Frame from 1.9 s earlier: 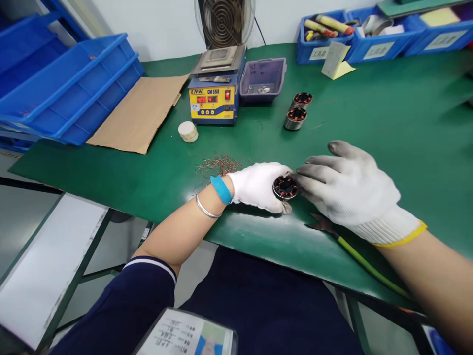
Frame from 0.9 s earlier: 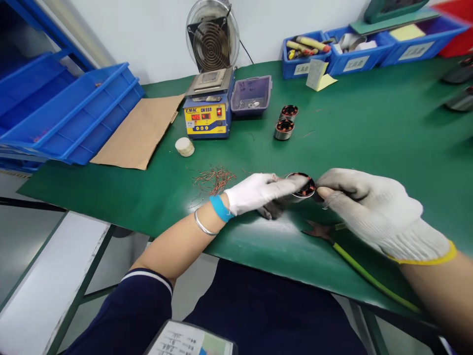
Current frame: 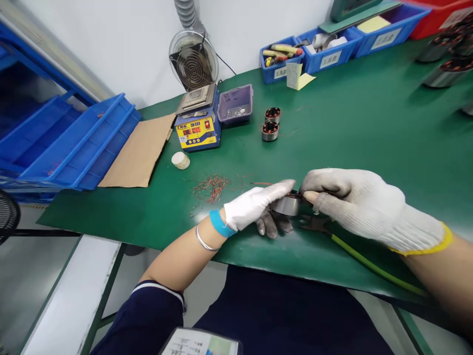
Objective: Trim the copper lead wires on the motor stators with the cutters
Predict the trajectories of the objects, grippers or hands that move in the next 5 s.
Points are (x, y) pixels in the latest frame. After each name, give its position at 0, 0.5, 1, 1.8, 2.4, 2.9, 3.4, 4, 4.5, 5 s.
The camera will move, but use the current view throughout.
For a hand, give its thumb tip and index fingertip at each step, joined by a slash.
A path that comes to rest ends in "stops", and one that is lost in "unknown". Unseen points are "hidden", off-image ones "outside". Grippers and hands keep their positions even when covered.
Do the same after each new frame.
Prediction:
motor stator with copper windings: (287, 203) (286, 211) (289, 194) (278, 185) (279, 186) (278, 195) (278, 195) (274, 189) (276, 189) (278, 189)
left hand: (293, 177)/(294, 209) (303, 208)/(275, 203) (295, 209)/(286, 194) (277, 196)/(277, 189) (291, 198)/(276, 186) (275, 178)/(278, 179) (290, 209)/(277, 192) (287, 204)/(273, 185) stops
right hand: (300, 193)/(310, 204) (295, 207)/(309, 217) (297, 198)/(305, 205) unknown

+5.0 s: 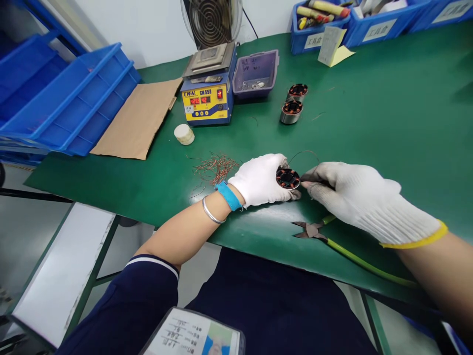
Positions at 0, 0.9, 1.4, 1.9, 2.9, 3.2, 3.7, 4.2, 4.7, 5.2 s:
motor stator with copper windings: (288, 178) (282, 188) (278, 188) (277, 189) (297, 174) (296, 174) (312, 179) (297, 197) (307, 180) (312, 192)
left hand: (297, 194)/(284, 176) (289, 175)/(285, 173) (274, 158)/(277, 161) (276, 154)/(278, 156) (321, 188)/(301, 170) (316, 186)/(301, 167) (303, 219)/(312, 186) (308, 163)/(293, 184) (315, 181)/(315, 172) (341, 210)/(301, 175)
right hand: (305, 181)/(302, 183) (297, 188)/(294, 194) (296, 192)/(295, 197) (297, 193)/(295, 197) (316, 177)/(311, 179) (316, 178)/(312, 181) (309, 188)/(314, 195) (314, 188)/(314, 195) (330, 183)/(326, 184) unknown

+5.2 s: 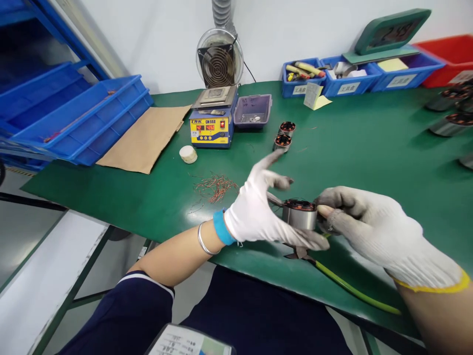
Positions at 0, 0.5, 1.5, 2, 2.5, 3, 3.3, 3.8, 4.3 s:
motor stator with copper windings: (299, 215) (282, 199) (282, 201) (278, 200) (277, 199) (280, 203) (281, 204) stops
left hand: (323, 233)/(290, 199) (286, 207)/(283, 187) (291, 218)/(277, 164) (283, 217)/(282, 164) (274, 212)/(281, 192) (276, 216)/(288, 196) (278, 217)/(289, 196) (284, 218)/(289, 195) (283, 217)/(288, 195)

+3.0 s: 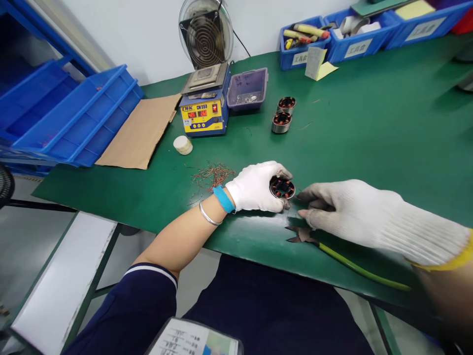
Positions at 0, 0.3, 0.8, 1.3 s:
right hand: (301, 208)/(298, 201) (309, 212)/(298, 201) (308, 197)/(302, 201) (309, 185)/(309, 179)

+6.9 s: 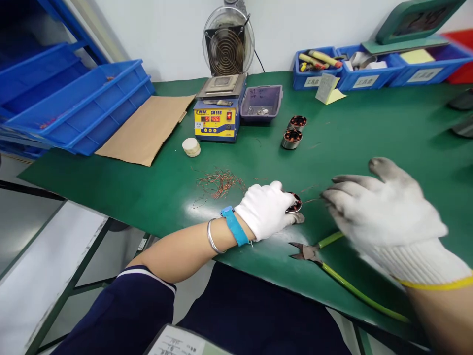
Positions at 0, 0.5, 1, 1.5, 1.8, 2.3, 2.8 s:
motor stator with copper windings: (293, 204) (299, 206) (288, 202) (285, 194) (287, 197) (294, 196) (294, 190)
left hand: (303, 218)/(287, 205) (310, 218)/(287, 206) (303, 212)/(276, 204) (290, 205)/(277, 180) (280, 203)/(278, 200) (288, 183)/(276, 183) (281, 163)/(264, 166)

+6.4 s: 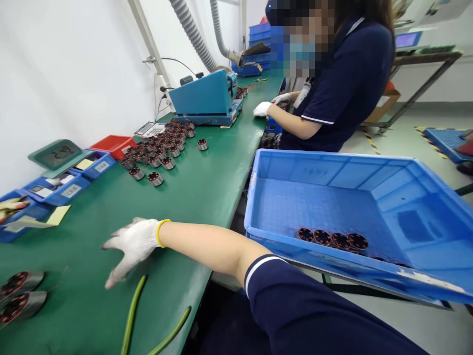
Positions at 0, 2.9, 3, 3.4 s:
green-handled wire cutters: (144, 340) (126, 312) stops
right hand: (104, 285)/(102, 250) outside/(121, 342) unknown

